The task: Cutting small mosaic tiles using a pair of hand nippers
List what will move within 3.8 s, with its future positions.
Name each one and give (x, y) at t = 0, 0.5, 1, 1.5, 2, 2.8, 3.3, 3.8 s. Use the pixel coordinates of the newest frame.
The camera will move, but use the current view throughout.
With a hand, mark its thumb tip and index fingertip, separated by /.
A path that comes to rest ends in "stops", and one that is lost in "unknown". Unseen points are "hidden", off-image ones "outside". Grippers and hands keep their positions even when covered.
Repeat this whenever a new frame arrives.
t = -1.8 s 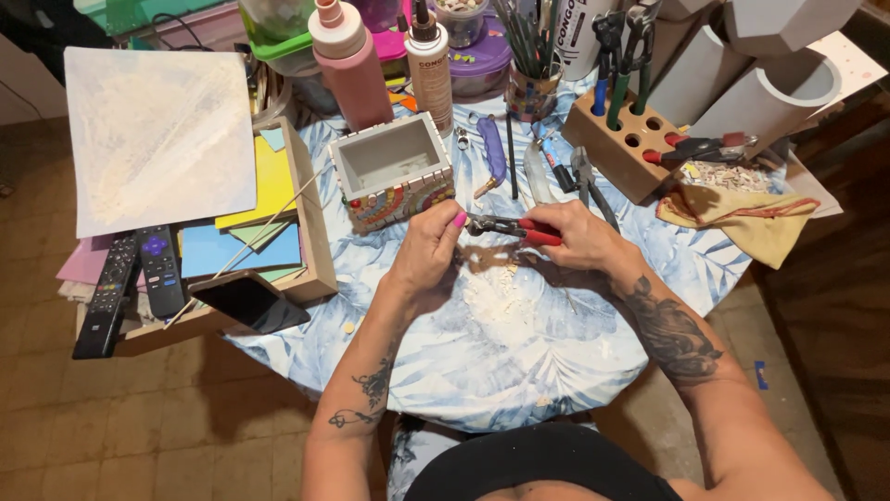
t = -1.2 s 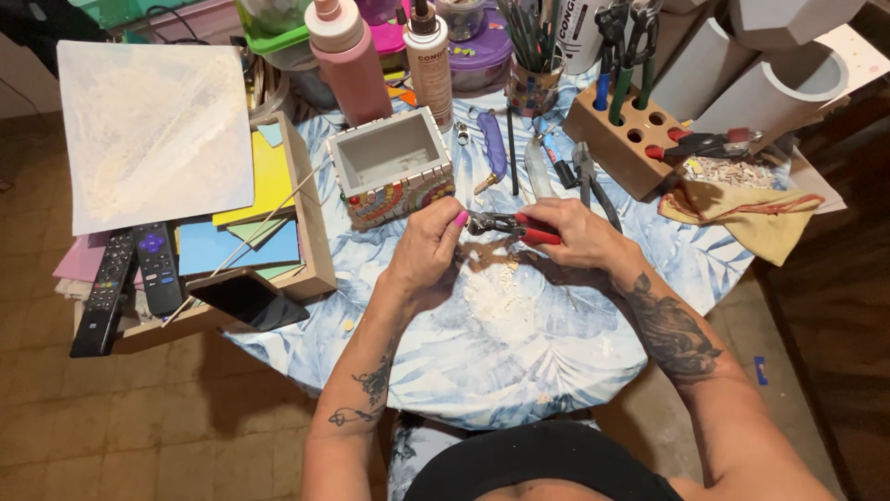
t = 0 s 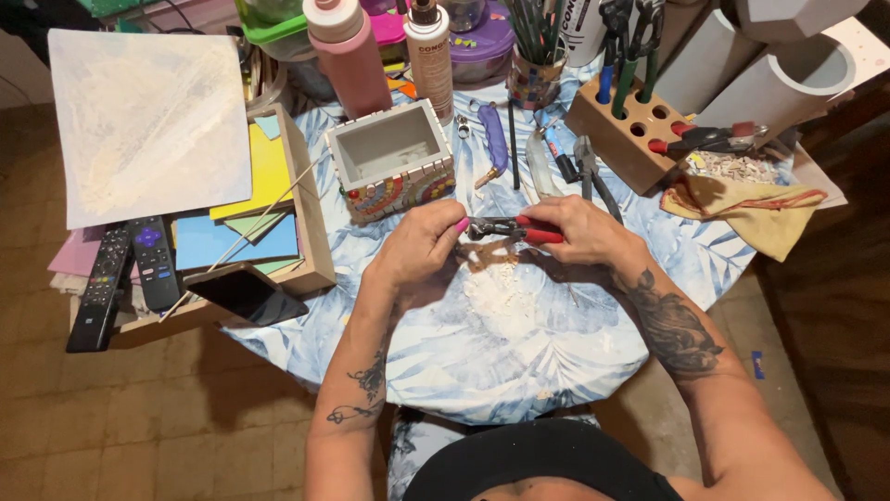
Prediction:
red-handled tile nippers: (516, 228) (519, 217) (520, 219) (518, 222) (520, 225) (554, 166) (553, 165) (569, 150)
left hand: (465, 223)/(457, 235) (465, 206)/(465, 223) (465, 206)/(465, 223) (464, 210)/(464, 226) (466, 212)/(463, 229) (468, 208)/(481, 205) (464, 203)/(483, 202) (492, 248)/(492, 231)
right hand: (535, 248)/(521, 220) (537, 241)/(522, 214) (534, 240)/(522, 213) (532, 241)/(520, 215) (536, 242)/(525, 220) (545, 192)/(538, 196) (546, 193)/(539, 196) (558, 187)/(550, 182)

